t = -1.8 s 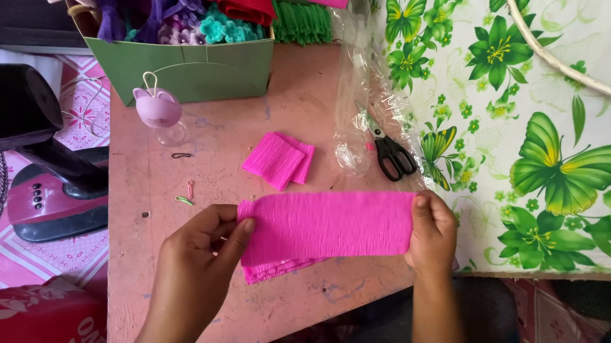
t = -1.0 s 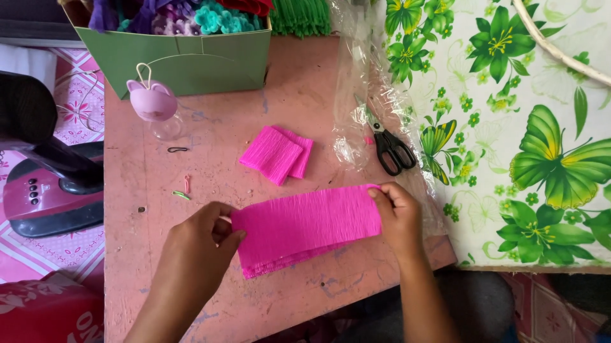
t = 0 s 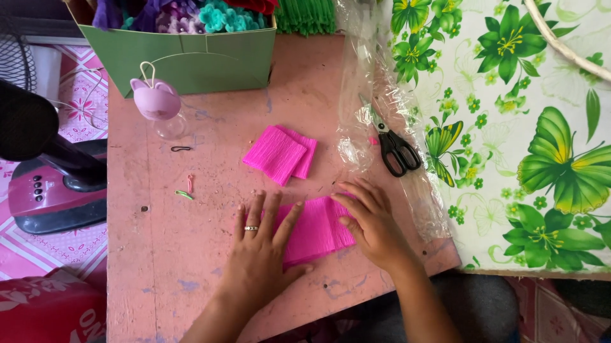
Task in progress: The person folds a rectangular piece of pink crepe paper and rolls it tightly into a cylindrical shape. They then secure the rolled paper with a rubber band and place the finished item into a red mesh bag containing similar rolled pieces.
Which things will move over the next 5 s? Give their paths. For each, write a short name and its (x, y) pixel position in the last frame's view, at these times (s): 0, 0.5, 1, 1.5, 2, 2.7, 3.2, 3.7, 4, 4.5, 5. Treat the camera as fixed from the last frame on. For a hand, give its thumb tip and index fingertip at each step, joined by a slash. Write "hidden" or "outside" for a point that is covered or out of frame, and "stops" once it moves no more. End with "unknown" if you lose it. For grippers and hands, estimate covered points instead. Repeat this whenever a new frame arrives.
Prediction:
pink crepe paper strip: (305, 230) (305, 230) (278, 268) stops
pink crepe paper strip: (274, 154) (274, 154) (270, 154) (277, 178) (303, 220) (302, 218) (314, 245) (328, 251) (368, 264) (367, 279) (330, 253)
left hand: (316, 269)/(299, 205) (315, 263)/(299, 212) (317, 267)/(294, 206) (293, 230)/(276, 193) (279, 228)/(282, 223) (236, 217)/(219, 183) (337, 303)/(314, 256) (266, 239)/(270, 231) (302, 252)/(322, 246) (322, 282)/(340, 249) (290, 251)/(302, 242)
right hand: (341, 219)/(332, 196) (352, 210)/(338, 190) (287, 176)/(271, 159) (300, 185)/(301, 179) (341, 219)/(332, 206) (367, 208)/(385, 175) (316, 273)/(355, 219) (400, 239)/(412, 213) (451, 249)/(459, 211) (432, 252)/(444, 217) (406, 232)/(411, 199)

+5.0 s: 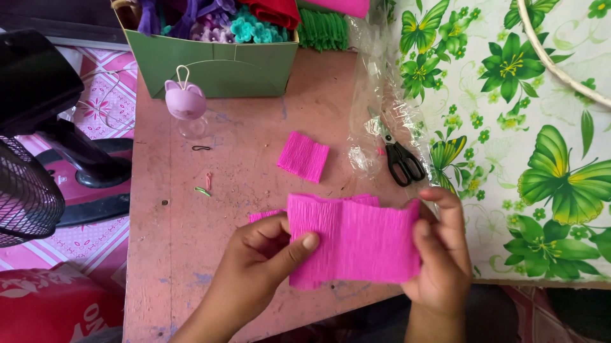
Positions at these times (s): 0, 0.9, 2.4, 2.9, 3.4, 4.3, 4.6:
pink crepe paper strip: (353, 241) (323, 267) (272, 265) (272, 230) (337, 218) (316, 229) (315, 227)
left hand: (314, 240)/(324, 232) (294, 251)/(298, 212) (230, 225)/(249, 212) (177, 211)/(203, 188) (276, 232)/(287, 209) (263, 232)/(266, 230) (272, 235)/(271, 219)
right hand: (421, 227)/(425, 198) (356, 290)/(349, 243) (332, 334)/(329, 319) (364, 256)/(366, 255) (418, 198)/(431, 183) (373, 203)/(376, 211) (373, 202)/(379, 210)

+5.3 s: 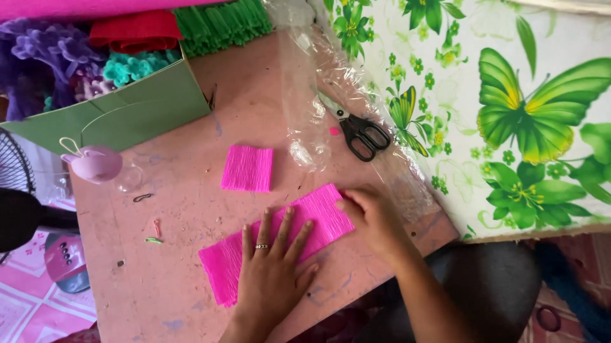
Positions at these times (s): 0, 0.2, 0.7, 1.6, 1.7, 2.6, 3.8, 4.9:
stack of pink crepe paper strips: (279, 242) (279, 242) (276, 242) (269, 276) (267, 275) (269, 272) (309, 306) (302, 300)
left hand: (320, 264)/(312, 219) (323, 264)/(312, 219) (323, 266)/(318, 222) (301, 287)/(302, 262) (295, 277)/(300, 266) (302, 288)/(312, 262) (306, 305)/(317, 308) (300, 292)/(321, 288)
right hand: (336, 202)/(338, 193) (324, 213)/(336, 196) (324, 220)/(329, 209) (322, 274)/(328, 269) (317, 279)/(321, 270) (323, 272)/(322, 269) (320, 297)/(315, 291) (315, 284)/(313, 275)

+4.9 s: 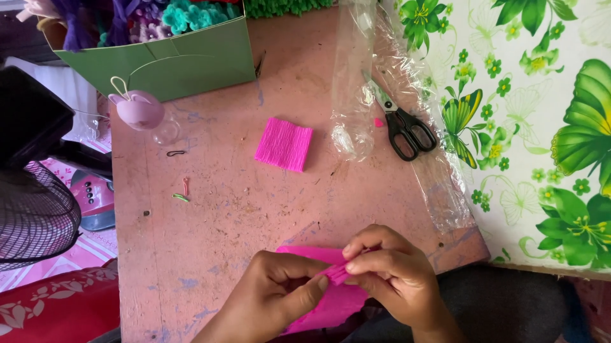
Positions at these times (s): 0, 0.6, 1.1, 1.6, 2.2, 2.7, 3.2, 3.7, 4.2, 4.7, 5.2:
stack of pink crepe paper strips: (327, 289) (328, 291) (327, 291) (323, 286) (326, 281) (332, 281) (338, 284) (337, 283) (333, 277) stops
left hand: (331, 282)/(350, 282) (329, 273)/(328, 291) (323, 273)/(317, 297) (321, 279)/(312, 298) (321, 275)/(314, 288) (342, 293)/(336, 246) (330, 265)/(336, 255) (326, 266)/(327, 261) (315, 258)/(327, 258) (319, 258)/(327, 256) (321, 258)/(322, 258)
right hand: (348, 277)/(347, 267) (346, 276)/(347, 270) (344, 285)/(342, 275) (339, 282)/(340, 275) (338, 274)/(339, 270) (352, 268)/(350, 263) (365, 261)/(350, 236) (367, 266)/(347, 237) (357, 273)/(370, 219) (361, 255)/(367, 243) (380, 257)/(377, 211)

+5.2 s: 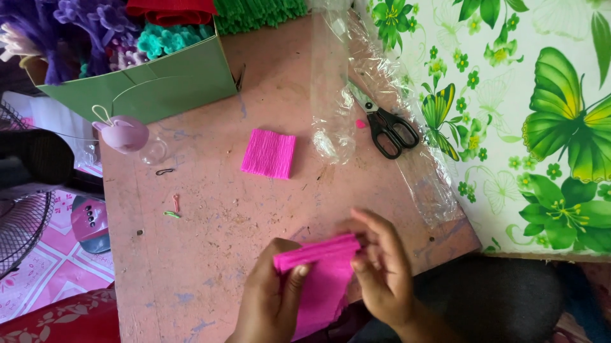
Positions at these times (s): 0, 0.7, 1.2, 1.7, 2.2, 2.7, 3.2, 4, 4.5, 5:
stack of pink crepe paper strips: (320, 281) (234, 204) (240, 213) (273, 204) (264, 238) (254, 235) (241, 233) (230, 214) (240, 222) (237, 204)
left hand: (305, 263)/(307, 263) (226, 221)/(212, 194) (224, 196)/(228, 193) (263, 213)/(258, 194) (239, 217)/(240, 202) (225, 213)/(218, 197) (214, 210)/(213, 200) (217, 210)/(202, 187) (226, 212)/(216, 191) (270, 229)/(252, 191)
right hand: (359, 258)/(355, 213) (256, 193)/(251, 168) (245, 209)/(233, 180) (273, 173)/(274, 167) (251, 226)/(246, 215) (251, 226)/(247, 221) (250, 231)/(245, 232) (263, 187)/(254, 158) (249, 214)/(246, 194) (259, 200)/(256, 189)

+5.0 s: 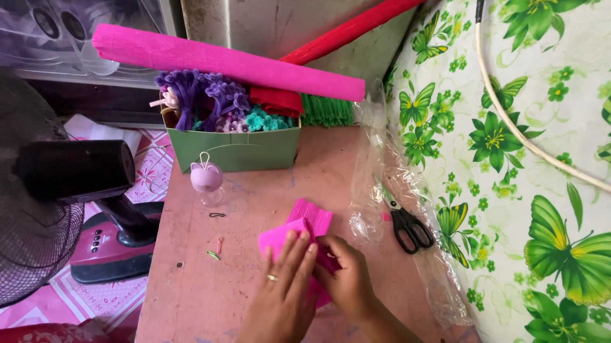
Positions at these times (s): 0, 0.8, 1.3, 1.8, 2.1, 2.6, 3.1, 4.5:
stack of pink crepe paper strips: (291, 255) (306, 263) (307, 265) (303, 267) (291, 261) (294, 263) (286, 261) (290, 266)
left hand: (312, 286)/(314, 246) (294, 272)/(302, 238) (298, 276)/(301, 242) (287, 282)/(297, 242) (281, 258)/(279, 229) (297, 266)/(283, 234) (294, 262)/(286, 236) (304, 274)/(291, 236)
right hand: (308, 257)/(309, 247) (302, 274)/(303, 255) (297, 271)/(303, 258) (295, 279)/(307, 254) (309, 269)/(334, 216) (306, 262)/(317, 232) (310, 262)/(299, 253) (313, 263)/(307, 250)

